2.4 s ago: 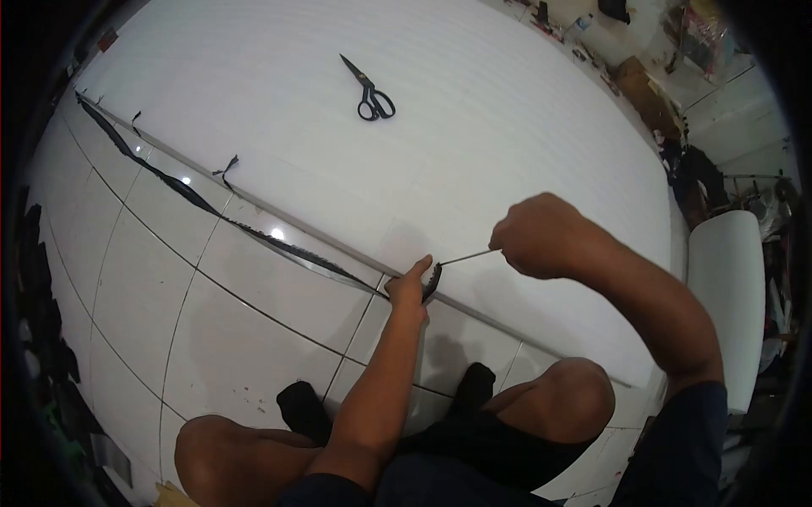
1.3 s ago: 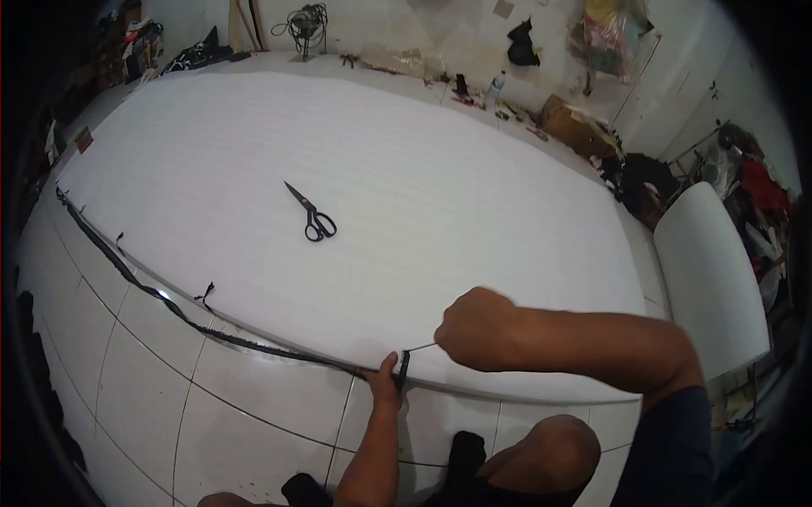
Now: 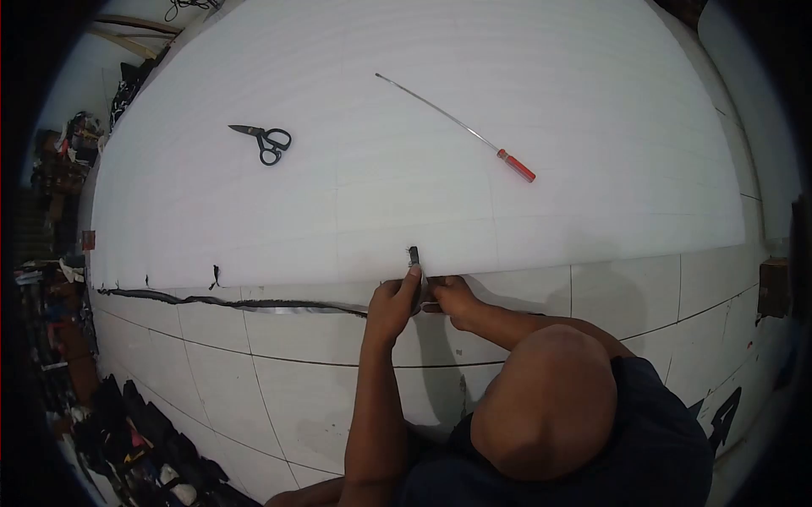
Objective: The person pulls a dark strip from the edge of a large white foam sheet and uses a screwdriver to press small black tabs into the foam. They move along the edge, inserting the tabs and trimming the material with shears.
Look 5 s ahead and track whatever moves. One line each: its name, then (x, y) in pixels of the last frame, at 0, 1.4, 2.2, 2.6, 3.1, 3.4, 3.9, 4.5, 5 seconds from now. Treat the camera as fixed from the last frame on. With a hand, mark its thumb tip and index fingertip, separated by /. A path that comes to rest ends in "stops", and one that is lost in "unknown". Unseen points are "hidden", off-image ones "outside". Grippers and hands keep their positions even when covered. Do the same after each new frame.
long dark fabric strip: (247, 304) (203, 319) (188, 324) (225, 318) (230, 311) (240, 307) (239, 307) (207, 308) (211, 297)
left hand: (414, 267)/(417, 292) (418, 268)/(409, 264) (403, 269)/(408, 267) (407, 277)/(402, 281) (410, 276)/(414, 272) (410, 273)/(408, 272) (406, 271)/(400, 272) (404, 267)/(405, 268) (403, 278)/(399, 282)
right hand: (422, 283)/(417, 281) (402, 257)/(404, 250) (418, 281)/(414, 270) (428, 264)/(436, 259) (429, 280)/(429, 275) (416, 275)/(408, 268) (418, 274)/(421, 266) (421, 267)/(419, 264) (359, 214)/(359, 200)

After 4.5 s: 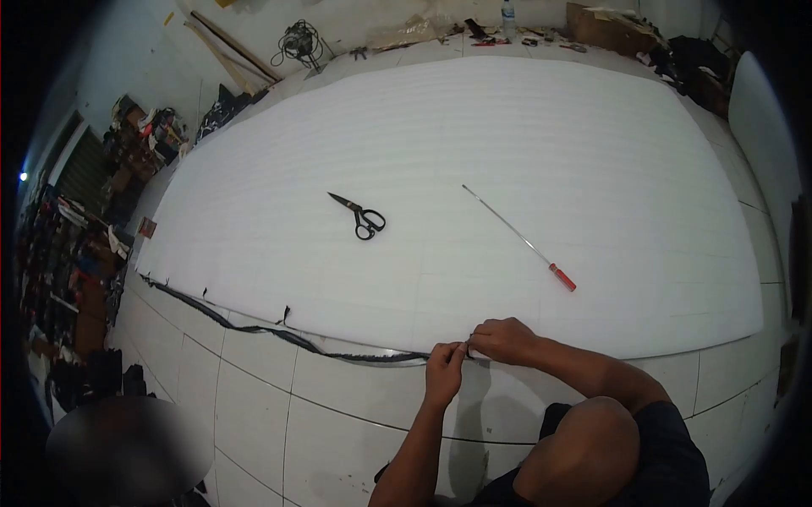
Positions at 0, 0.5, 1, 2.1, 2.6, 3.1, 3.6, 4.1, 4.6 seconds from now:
black shears: (360, 215) (360, 215) (355, 213) (532, 379) (565, 213) stops
long dark fabric strip: (285, 335) (291, 327) (308, 350) (335, 374) (346, 394) (426, 384) (480, 387) (505, 403) (574, 384)
left hand: (463, 346)/(462, 348) (461, 354)/(455, 358) (469, 366)/(468, 369) (457, 380)/(462, 385) (511, 394)/(515, 397) (626, 366)/(626, 373) (665, 329)/(671, 329) (668, 349)/(666, 355) (666, 341)/(646, 357)
right hand: (478, 347)/(476, 344) (440, 297)/(440, 286) (367, 228)/(371, 225) (548, 400)/(557, 392) (568, 250)/(585, 241) (575, 251)/(574, 229) (674, 331)/(666, 322) (674, 331)/(673, 327) (669, 324)/(668, 320)

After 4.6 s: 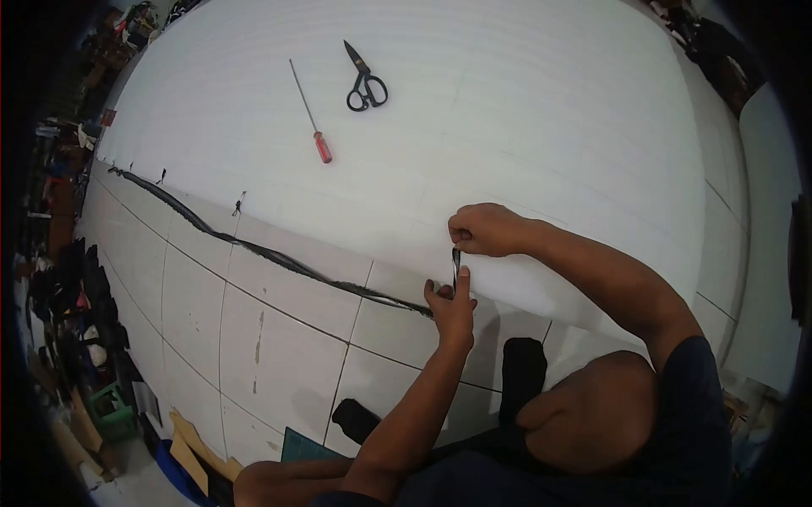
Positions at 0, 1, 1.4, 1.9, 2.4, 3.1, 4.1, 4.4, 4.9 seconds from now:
long dark fabric strip: (273, 256) (289, 259) (311, 267) (323, 275) stops
large white foam sheet: (419, 133) (419, 133) (415, 148) (460, 158) (452, 164) (459, 157) (455, 162) (469, 174) (470, 170)
left hand: (459, 268)/(442, 278) (457, 255)/(439, 266) (456, 251)/(433, 281) (438, 256)/(415, 275) (426, 260)/(420, 267) (431, 246)/(423, 260) (422, 251)/(421, 250) (425, 247)/(424, 253) (433, 247)/(414, 266)
right hand: (463, 246)/(466, 240) (479, 260)/(472, 234) (587, 330)/(591, 340) (597, 303)/(584, 317) (596, 302)/(581, 311) (593, 296)/(585, 293) (609, 309)/(595, 312) (605, 302)/(594, 299) (596, 298)/(587, 310)

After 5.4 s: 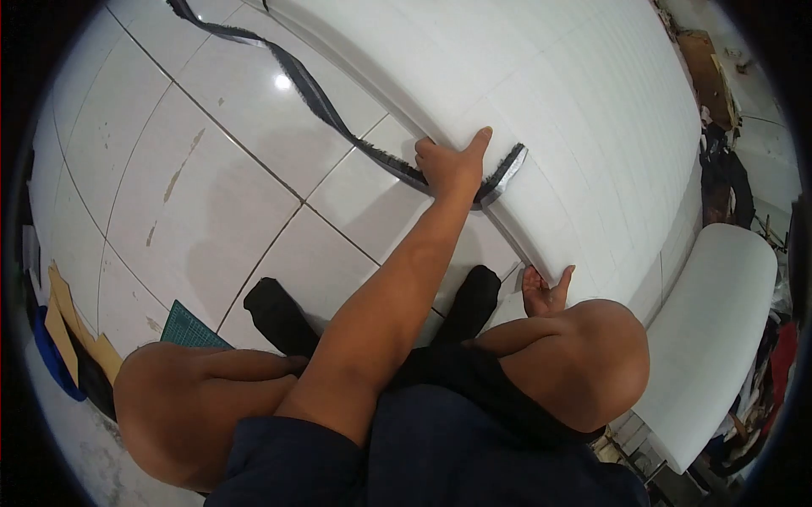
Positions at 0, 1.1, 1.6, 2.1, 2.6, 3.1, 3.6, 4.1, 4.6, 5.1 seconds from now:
long dark fabric strip: (324, 108) (320, 103) (304, 87) (305, 80) (376, 72) (372, 49) (319, 55) (274, 34) (292, 45) (313, 43)
large white foam sheet: (552, 101) (545, 81) (519, 39) (510, 50) (569, 111) (490, 74) (490, 55) outside (487, 28) (479, 37)
left hand: (486, 133)/(431, 144) (486, 131)/(437, 141) (479, 120)/(421, 150) (477, 121)/(446, 135) (491, 131)/(487, 137) (495, 131)/(498, 136) (485, 132)/(470, 135) (486, 132)/(455, 147) stops
right hand: (574, 264)/(546, 271) (570, 264)/(539, 266) (581, 271)/(552, 263) (585, 269)/(564, 257) (620, 326)/(608, 332) (620, 298)/(611, 307) (630, 290)/(620, 302) (623, 288)/(626, 298) (538, 177)/(562, 150) (523, 181)/(518, 172)

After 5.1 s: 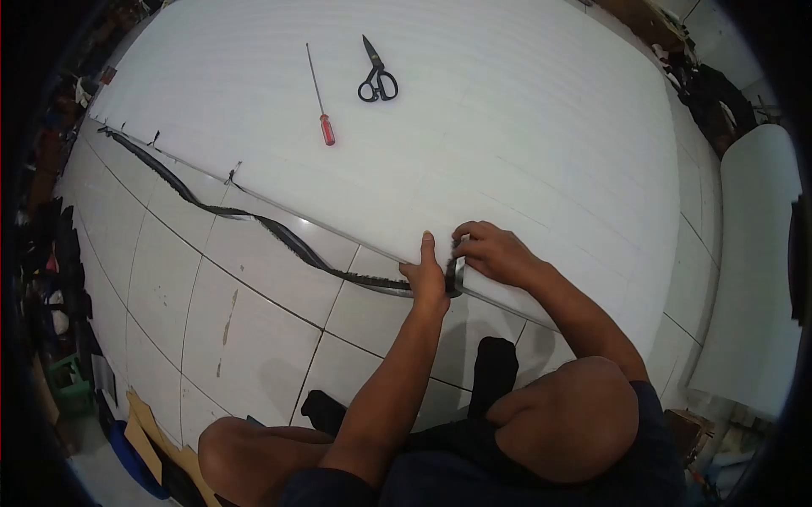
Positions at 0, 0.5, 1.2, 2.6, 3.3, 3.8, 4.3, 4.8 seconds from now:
long red-handled screwdriver: (320, 99) (320, 99) (320, 99) (566, 274) (555, 274) (499, 239) (495, 249) (502, 244)
long dark fabric strip: (273, 226) (277, 235) (277, 229) (264, 246) (262, 249) (268, 247) (251, 224) (244, 265)
large white foam sheet: (412, 133) (412, 133) (412, 133) (412, 133) (412, 133) (412, 133) (412, 133) (397, 112)
left hand: (426, 235)/(417, 255) (467, 283)/(441, 288) (455, 259)/(441, 277) (462, 258)/(422, 269) (463, 257)/(420, 272) (447, 247)/(430, 261) (456, 253)/(426, 246) (454, 248)/(427, 243)
right hand: (468, 260)/(458, 255) (475, 263)/(463, 254) (473, 251)/(473, 245) (637, 305)/(619, 287) (636, 296)/(606, 281) (536, 232)/(520, 231) (532, 246)/(524, 246) (552, 232)/(555, 238)

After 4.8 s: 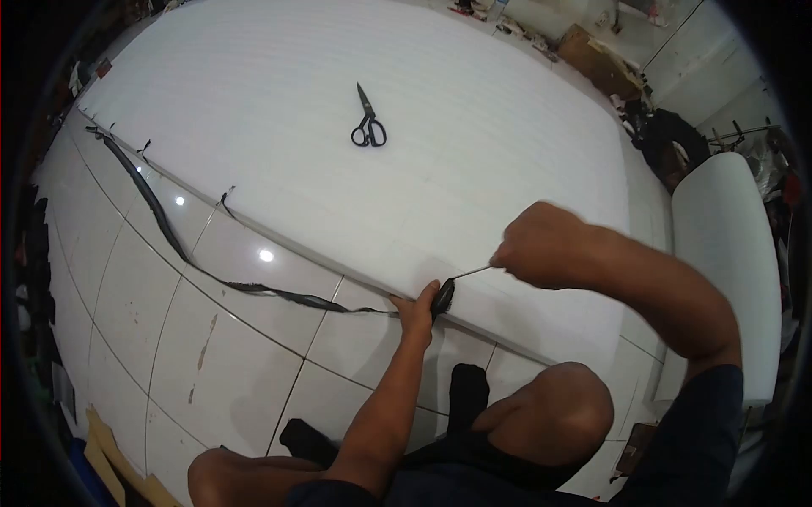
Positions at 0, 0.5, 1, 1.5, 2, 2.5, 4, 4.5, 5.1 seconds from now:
long red-handled screwdriver: (482, 270) (539, 199) (533, 223) stops
long dark fabric strip: (235, 286) (199, 284) (290, 282) (299, 284) (311, 282) (326, 266) (307, 269) (331, 273) (319, 270)
large white foam sheet: (381, 158) (364, 144) (476, 199) (509, 202) (530, 200) stops
left hand: (435, 280)/(406, 277) (394, 284)/(422, 277) (425, 290)/(436, 289) (435, 322)/(431, 327) (435, 290)/(433, 310) (448, 301)/(437, 298) (427, 295)/(427, 299) (439, 295)/(437, 302) (433, 295)/(420, 303)
right hand: (525, 255)/(527, 260) (564, 254)/(564, 239) (444, 364)/(435, 360) (431, 312)/(423, 315) (425, 335)/(422, 339) (457, 334)/(457, 335) (449, 294)/(450, 285) (452, 308)/(454, 305) (460, 317)/(462, 313)

